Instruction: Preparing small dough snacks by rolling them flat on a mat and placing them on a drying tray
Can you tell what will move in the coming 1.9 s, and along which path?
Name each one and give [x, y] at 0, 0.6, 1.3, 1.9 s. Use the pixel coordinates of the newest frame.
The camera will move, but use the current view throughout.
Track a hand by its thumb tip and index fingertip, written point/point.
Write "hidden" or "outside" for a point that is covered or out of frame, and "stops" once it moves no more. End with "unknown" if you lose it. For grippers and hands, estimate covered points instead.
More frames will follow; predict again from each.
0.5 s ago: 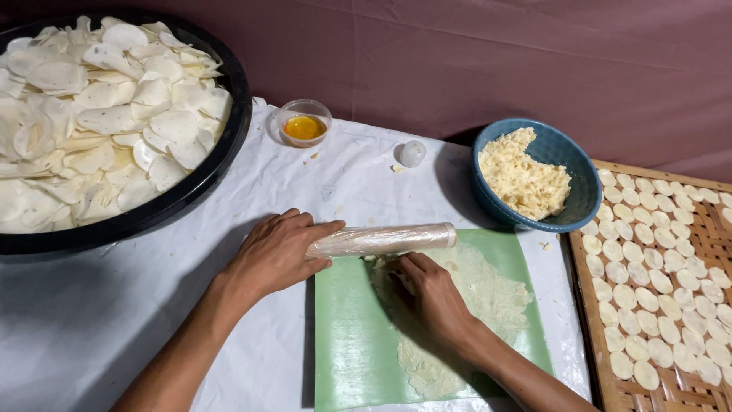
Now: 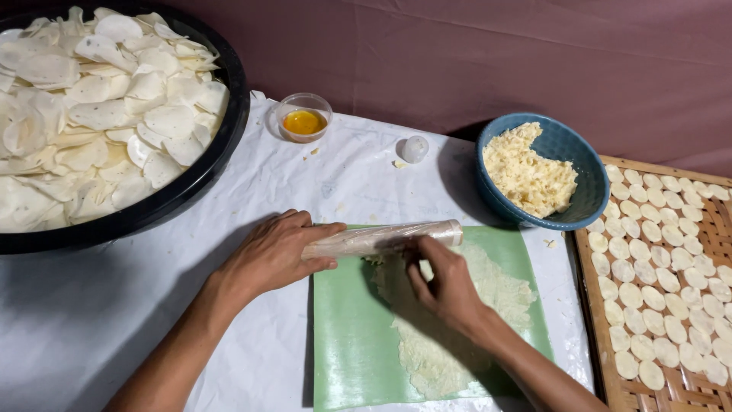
plastic-wrapped rolling pin: [375, 239] [357, 253] [348, 259] [347, 268]
left hand: [329, 261]/[339, 230] [335, 242]/[337, 222] [331, 258]/[328, 220] [335, 255]/[332, 221]
right hand: [399, 264]/[393, 255] [391, 203]/[410, 181] [387, 229]/[409, 189] [389, 253]/[410, 208]

